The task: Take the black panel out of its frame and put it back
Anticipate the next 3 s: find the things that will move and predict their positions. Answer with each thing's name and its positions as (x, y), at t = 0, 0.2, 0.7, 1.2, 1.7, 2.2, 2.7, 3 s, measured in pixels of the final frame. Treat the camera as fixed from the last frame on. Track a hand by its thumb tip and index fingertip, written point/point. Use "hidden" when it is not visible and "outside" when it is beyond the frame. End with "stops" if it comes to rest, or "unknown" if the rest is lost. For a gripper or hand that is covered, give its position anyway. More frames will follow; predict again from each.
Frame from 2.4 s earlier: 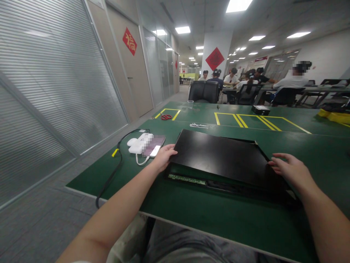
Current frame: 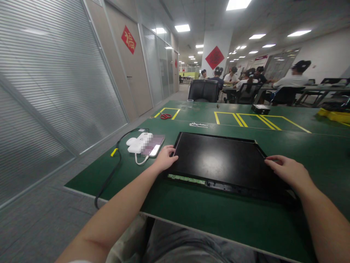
left hand: (177, 157)/(178, 153) (178, 158)/(179, 152) (175, 157)/(178, 149) (174, 156)/(178, 147) (172, 156)/(179, 149) (175, 152)/(175, 144) (175, 149)/(173, 142) (178, 148)/(174, 142)
right hand: (265, 160)/(267, 162) (264, 160)/(267, 162) (266, 161)/(266, 162) (275, 161)/(274, 163) (271, 163)/(270, 164) stops

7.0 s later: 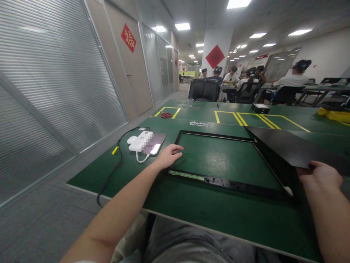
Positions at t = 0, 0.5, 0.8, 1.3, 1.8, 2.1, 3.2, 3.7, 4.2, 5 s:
flat black panel: hidden hidden (269, 139) (249, 146) (235, 147) (218, 147) (206, 144) (206, 143) (209, 144) (217, 147)
left hand: (182, 155)/(184, 150) (182, 155)/(183, 150) (183, 151)/(183, 147) (174, 139)/(178, 142) (175, 142)/(178, 137) (166, 138)/(169, 133) (162, 134)/(165, 130) (163, 136)/(169, 130) (162, 139)/(168, 127) (166, 146)/(174, 128)

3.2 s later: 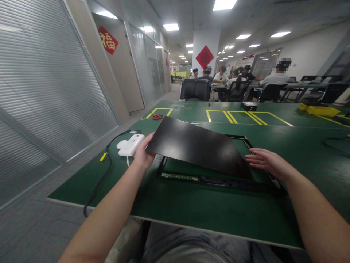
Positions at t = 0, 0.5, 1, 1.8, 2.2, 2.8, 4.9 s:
flat black panel: (197, 145) (197, 144) (200, 144) (208, 147) (206, 148) (211, 150) (213, 155)
left hand: (152, 137)/(155, 133) (152, 139)/(159, 133) (152, 142)/(158, 129) (157, 149)/(164, 130) (157, 145)/(162, 133) (165, 150)/(169, 140) (168, 156)/(172, 148)
right hand: (252, 153)/(249, 150) (251, 155)/(248, 151) (252, 157)/(249, 151) (256, 155)/(256, 149) (255, 154)/(255, 149) (259, 154)/(259, 151) (258, 154)/(257, 156)

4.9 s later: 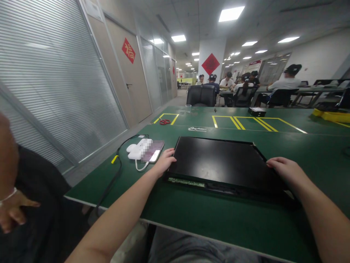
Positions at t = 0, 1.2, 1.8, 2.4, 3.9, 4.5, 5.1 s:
left hand: (175, 160)/(179, 153) (181, 161)/(180, 157) (181, 162)/(179, 156) (180, 162)/(179, 157) (172, 160)/(174, 158) (177, 154)/(175, 148) (178, 153)/(173, 148)

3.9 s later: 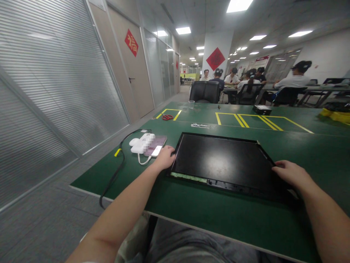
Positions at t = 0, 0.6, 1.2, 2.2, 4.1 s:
flat black panel: (224, 159) (224, 155) (225, 154) (222, 154) (234, 145)
left hand: (174, 155)/(176, 153) (179, 150)/(177, 144) (180, 148)/(175, 143) (180, 145)/(182, 142) (175, 146)/(181, 136)
right hand: (272, 167)/(274, 166) (271, 166)/(273, 166) (273, 166)/(274, 165) (271, 167)/(272, 165) (287, 155)/(279, 149)

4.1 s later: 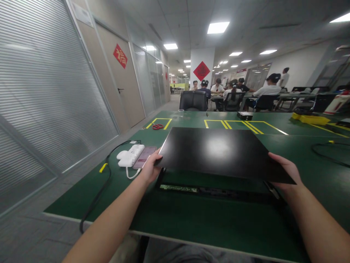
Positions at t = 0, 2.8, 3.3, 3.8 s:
flat black panel: (219, 152) hidden (242, 149) (230, 154)
left hand: (163, 157)/(169, 147) (175, 163)/(175, 157) (170, 156)/(170, 153) (165, 154)/(169, 152)

